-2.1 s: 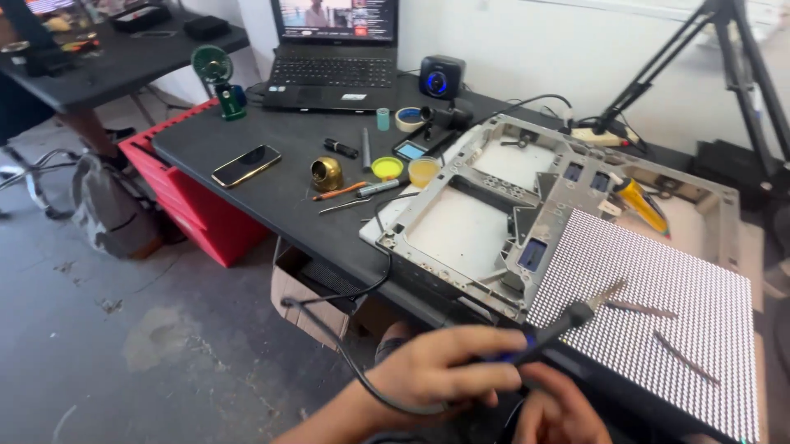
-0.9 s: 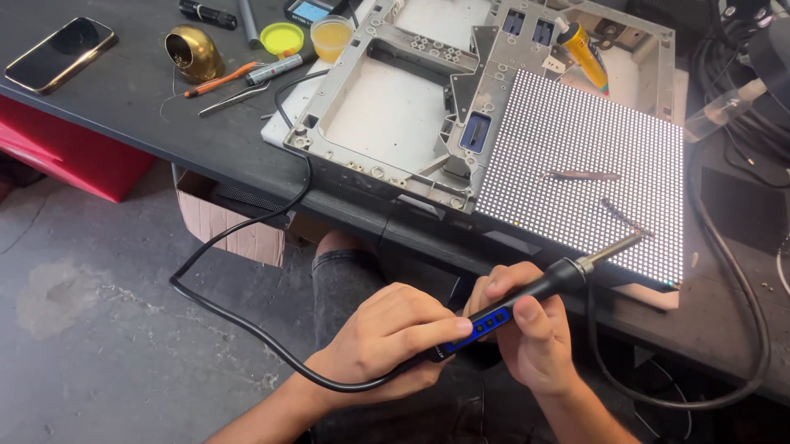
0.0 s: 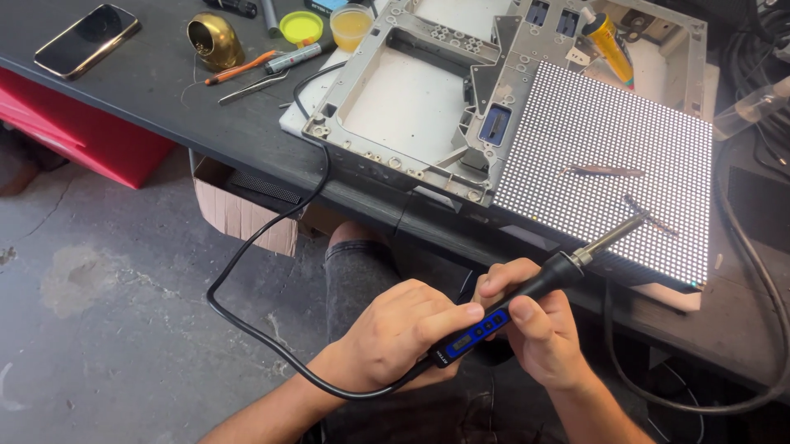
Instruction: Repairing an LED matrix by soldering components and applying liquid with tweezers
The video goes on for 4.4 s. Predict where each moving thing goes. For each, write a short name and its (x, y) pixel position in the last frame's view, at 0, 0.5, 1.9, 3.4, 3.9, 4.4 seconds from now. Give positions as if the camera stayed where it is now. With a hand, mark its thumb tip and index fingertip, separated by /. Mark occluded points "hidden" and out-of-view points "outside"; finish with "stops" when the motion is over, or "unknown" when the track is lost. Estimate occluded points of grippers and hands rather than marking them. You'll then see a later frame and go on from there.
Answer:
black corded soldering iron with blue control panel: (541, 284) (555, 270) (368, 223) (353, 223) stops
left hand: (461, 338)/(475, 311) (485, 361)/(466, 299) (413, 316)/(367, 246) (399, 304)/(353, 242) stops
right hand: (517, 300)/(487, 292) (539, 282)/(505, 275) (404, 275)/(399, 241) (384, 307)/(373, 266) (390, 298)/(381, 271) (394, 290)/(382, 266)

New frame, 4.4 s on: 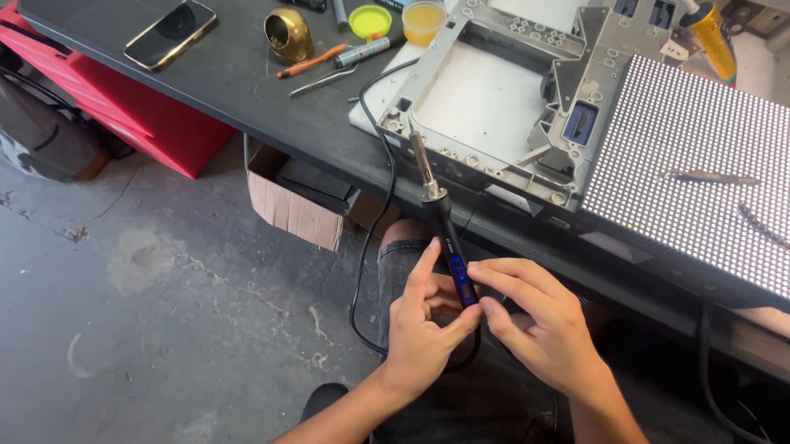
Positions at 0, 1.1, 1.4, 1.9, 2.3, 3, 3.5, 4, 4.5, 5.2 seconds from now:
right hand: (486, 298)/(473, 272) (484, 308)/(470, 276) (486, 308)/(474, 278) (487, 313)/(471, 287) (487, 316)/(467, 295) (489, 313)/(466, 296) (489, 310)/(466, 286) (492, 307)/(471, 285) (488, 302)/(475, 275) (486, 303)/(475, 273)

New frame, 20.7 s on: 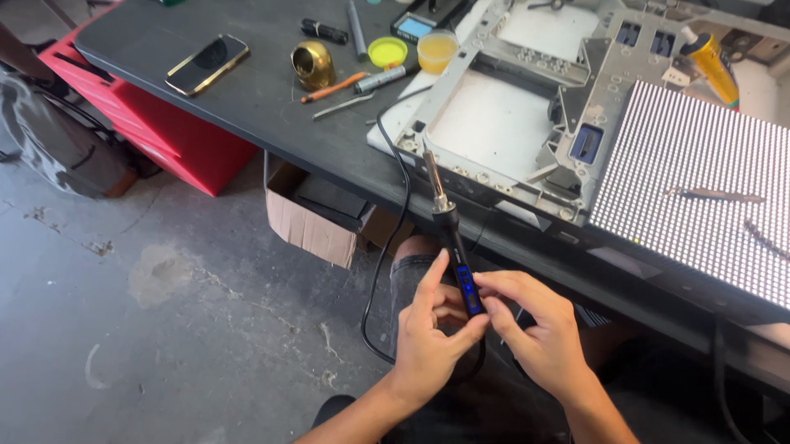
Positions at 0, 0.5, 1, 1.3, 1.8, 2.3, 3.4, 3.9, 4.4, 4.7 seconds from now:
black corded soldering iron with blue control panel: (449, 229) (450, 228) (463, 234) (469, 236) (469, 234) (406, 206) outside outside outside outside
left hand: (486, 318)/(444, 253) (488, 319)/(446, 252) (496, 323)/(457, 257) (500, 325)/(462, 259) (506, 329)/(462, 258) (429, 297)/(399, 236) outside outside outside outside
right hand: (489, 300)/(475, 280) (489, 294)/(474, 279) (484, 287)/(485, 282) (485, 286)/(491, 288) (498, 277)/(492, 284) (499, 342)/(466, 308) (419, 276)/(408, 279) unknown

